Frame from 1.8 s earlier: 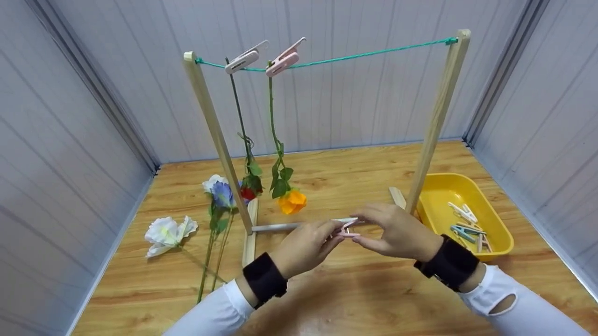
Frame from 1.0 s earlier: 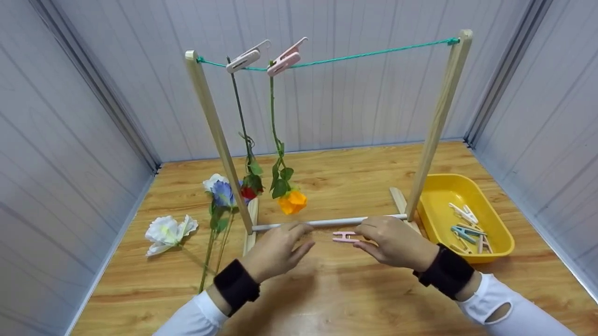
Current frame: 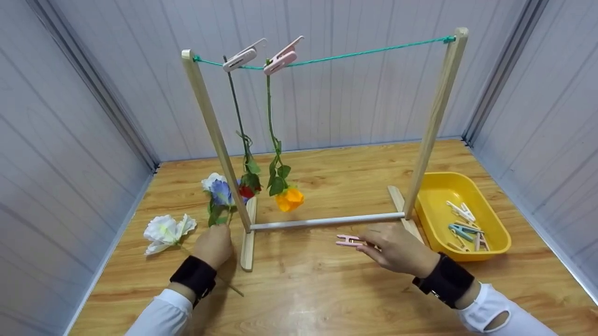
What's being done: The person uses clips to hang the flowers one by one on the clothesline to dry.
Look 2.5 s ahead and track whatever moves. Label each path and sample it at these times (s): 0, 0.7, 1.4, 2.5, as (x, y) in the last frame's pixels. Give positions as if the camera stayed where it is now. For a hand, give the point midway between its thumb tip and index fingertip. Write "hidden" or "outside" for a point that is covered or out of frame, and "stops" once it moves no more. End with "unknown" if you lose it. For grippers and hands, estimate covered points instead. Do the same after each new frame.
pink clothespin: (349, 241) (351, 240) (351, 236) (351, 168)
blue flower: (221, 194) (221, 186) (241, 202) (263, 239)
left hand: (222, 239) (224, 218) (221, 202) (263, 177)
right hand: (355, 244) (358, 243) (356, 240) (360, 173)

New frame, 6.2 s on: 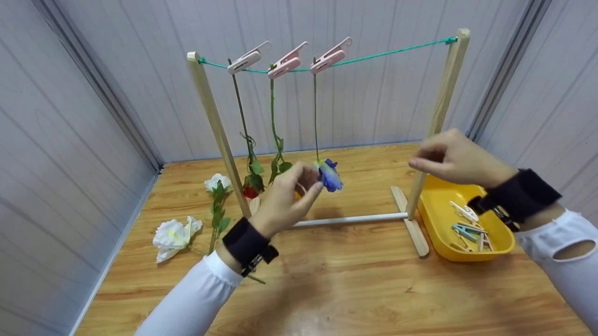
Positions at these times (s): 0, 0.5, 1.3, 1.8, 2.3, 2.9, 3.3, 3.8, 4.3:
white clothespin: (464, 211) (464, 211) hidden hidden (437, 207) (373, 222) (359, 228) (355, 235) (355, 235)
left hand: (317, 180) (316, 224) (321, 254) (326, 250) (337, 246) (358, 231) (353, 235) (348, 237) (310, 240)
right hand: (409, 167) (443, 205) (451, 201) (451, 197) (433, 200) (383, 222) (366, 228) (354, 235) (360, 239)

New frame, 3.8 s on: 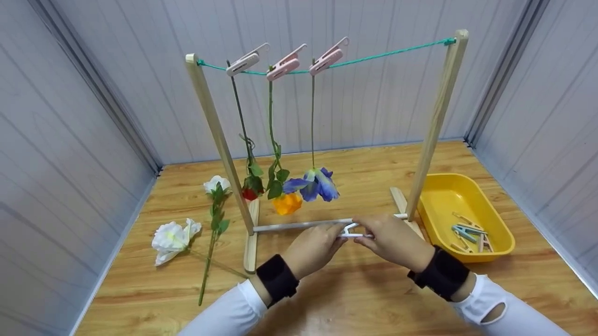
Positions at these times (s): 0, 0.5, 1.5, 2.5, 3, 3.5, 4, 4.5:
white clothespin: (351, 231) (351, 230) (357, 234) (357, 236) (358, 235) (367, 213) (378, 183) (384, 149)
large cream-white flower: (175, 240) (175, 240) (175, 240) (177, 239) (180, 223) (210, 229) (245, 228) (284, 237)
left hand: (344, 232) (308, 235) (213, 249) (212, 241) (214, 231) (216, 203) (247, 183) (289, 173)
right hand: (350, 231) (355, 234) (365, 239) (363, 240) (365, 239) (374, 219) (386, 191) (391, 161)

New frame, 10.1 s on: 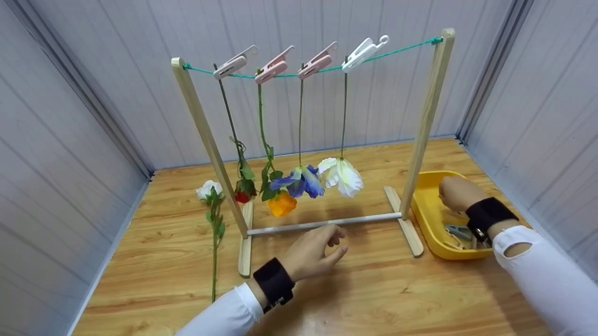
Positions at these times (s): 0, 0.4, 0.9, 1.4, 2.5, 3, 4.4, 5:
pale orange clothespin: (445, 206) (439, 202) (408, 222) (365, 239) (350, 251) (352, 250) (362, 245) (368, 236)
left hand: (344, 241) (340, 237) (350, 240) (359, 244) (346, 251) (324, 248) (213, 260) (226, 241)
right hand: (442, 199) (433, 190) (408, 211) (374, 231) (352, 252) (357, 252) (369, 251) (375, 243)

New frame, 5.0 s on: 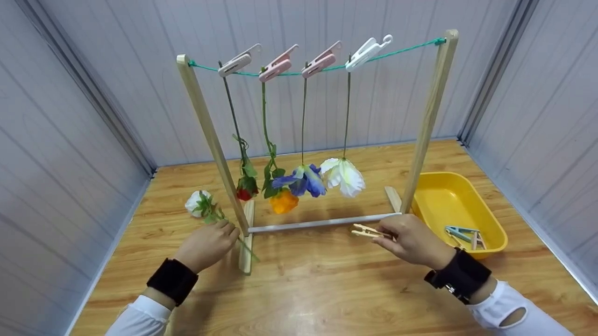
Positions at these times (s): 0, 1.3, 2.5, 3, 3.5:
white rose with leafy stem: (218, 218) (356, 225) (384, 161) (382, 163) (382, 166)
pale orange clothespin: (367, 231) (403, 172) (436, 86) (423, 47) (408, 45)
left hand: (229, 233) (368, 181) (396, 108) stops
right hand: (373, 238) (408, 182) (444, 94) (433, 47) (416, 40)

